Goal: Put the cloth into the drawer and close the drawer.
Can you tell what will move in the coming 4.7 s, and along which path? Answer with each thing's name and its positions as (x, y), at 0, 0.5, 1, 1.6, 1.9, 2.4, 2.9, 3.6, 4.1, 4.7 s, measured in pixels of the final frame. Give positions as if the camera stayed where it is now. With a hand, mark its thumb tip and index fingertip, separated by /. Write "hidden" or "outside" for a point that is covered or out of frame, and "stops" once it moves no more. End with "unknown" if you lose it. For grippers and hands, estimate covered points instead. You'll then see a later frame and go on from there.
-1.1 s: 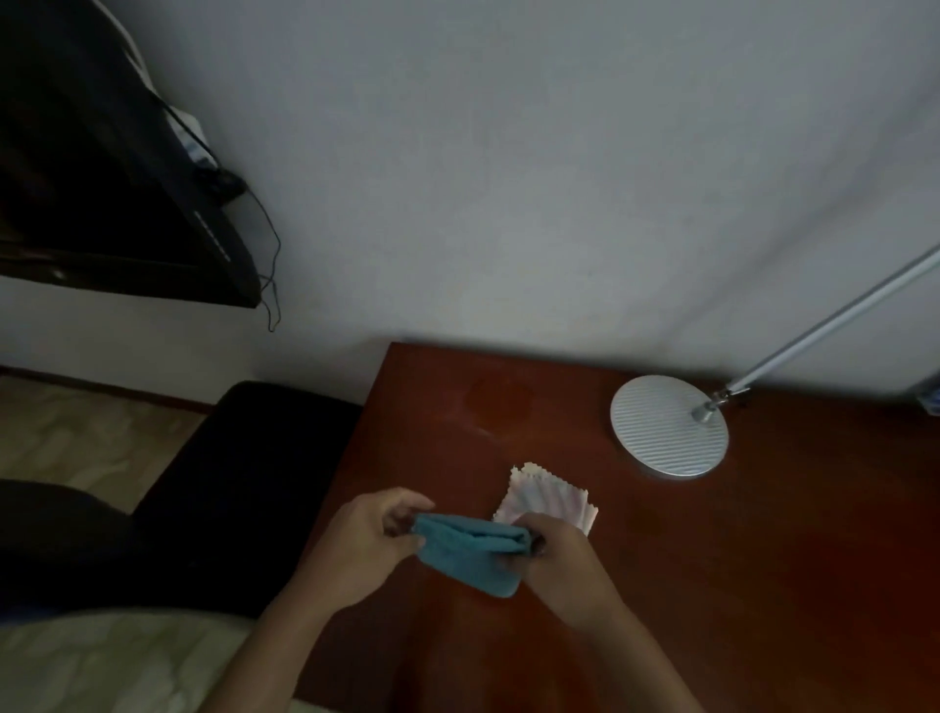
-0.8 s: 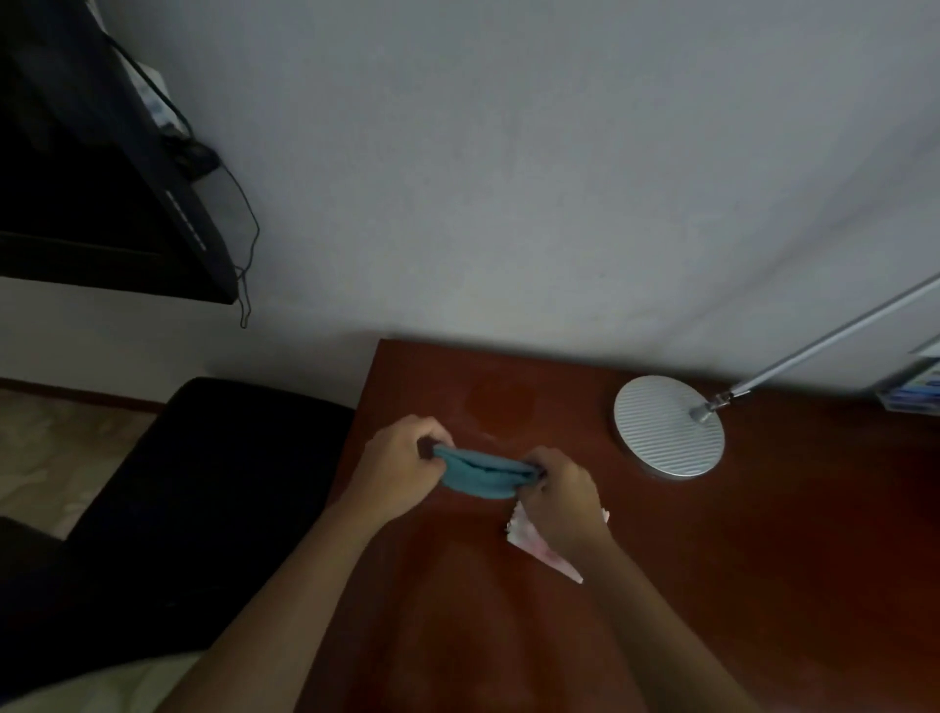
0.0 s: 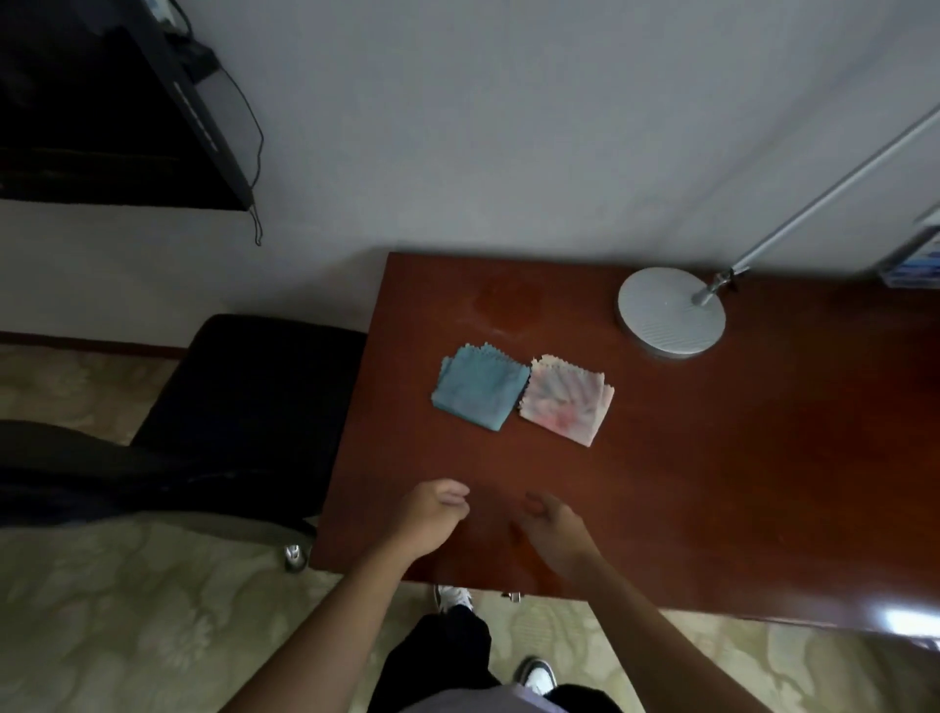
folded pink and white cloth: (566, 398) (566, 398) (566, 398) (566, 398) (566, 398) (566, 398) (566, 398) (568, 401) (570, 434) (486, 562)
red-brown wooden drawer: hidden (523, 607) (515, 601) (525, 642) (521, 641) (514, 690) (525, 690) stops
left hand: (465, 509)/(472, 496) (500, 640)/(485, 620) (516, 616)/(512, 624) (501, 707)/(489, 712) (466, 687)/(455, 659) outside (481, 610)/(491, 591) (562, 415)/(538, 401) (547, 428)/(545, 428) (444, 581)/(437, 569)
right hand: (511, 510)/(516, 504) (585, 675)/(577, 662) (583, 667)/(578, 652) (579, 703)/(570, 656) (595, 701)/(577, 684) outside (561, 632)/(543, 625) (594, 439)/(597, 429) (599, 458)/(591, 453) (534, 584)/(529, 576)

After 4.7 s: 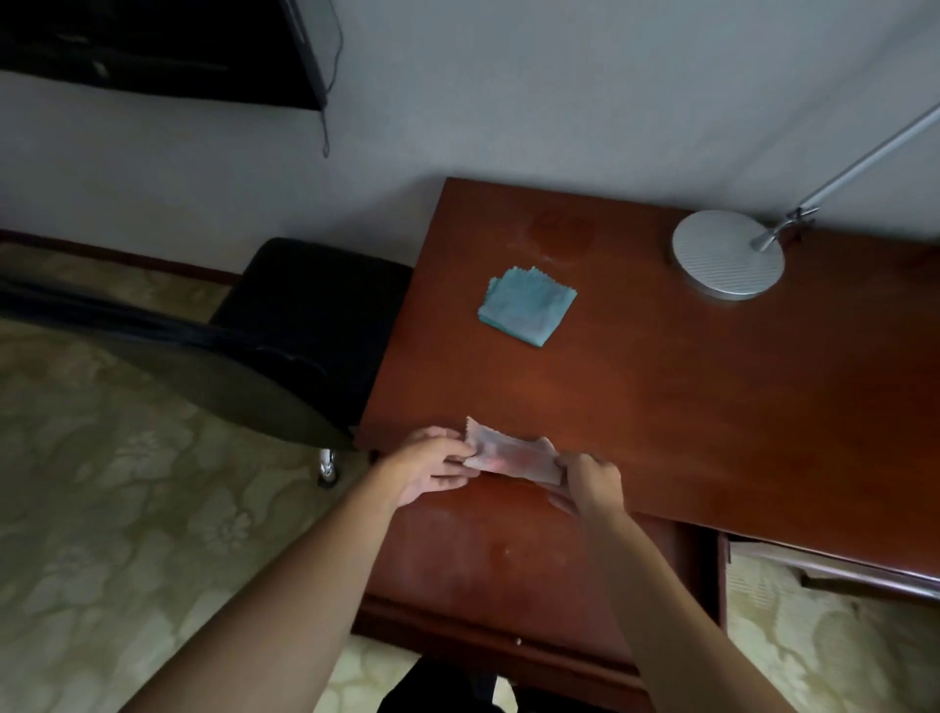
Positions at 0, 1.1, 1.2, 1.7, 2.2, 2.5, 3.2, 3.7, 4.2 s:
folded teal cloth: (527, 306) (527, 306) (527, 306) (527, 306) (526, 300) (522, 322) (517, 510) (541, 572) (541, 572)
folded pink and white cloth: (514, 454) (429, 556) (433, 547) stops
left hand: (477, 450)/(471, 444) (410, 510)/(411, 516) (434, 469)/(439, 474) (493, 350)/(479, 341) (503, 313)/(498, 316) (493, 341)/(494, 328) (490, 501)/(476, 484) (484, 597)/(485, 567) (487, 668)/(481, 622)
right hand: (560, 465)/(556, 460) (487, 556)/(467, 559) (503, 528)/(486, 527) (557, 385)/(555, 372) (530, 319)/(532, 325) (544, 338)/(544, 327) (537, 508)/(537, 498) (574, 616)/(598, 573) (545, 685)/(537, 620)

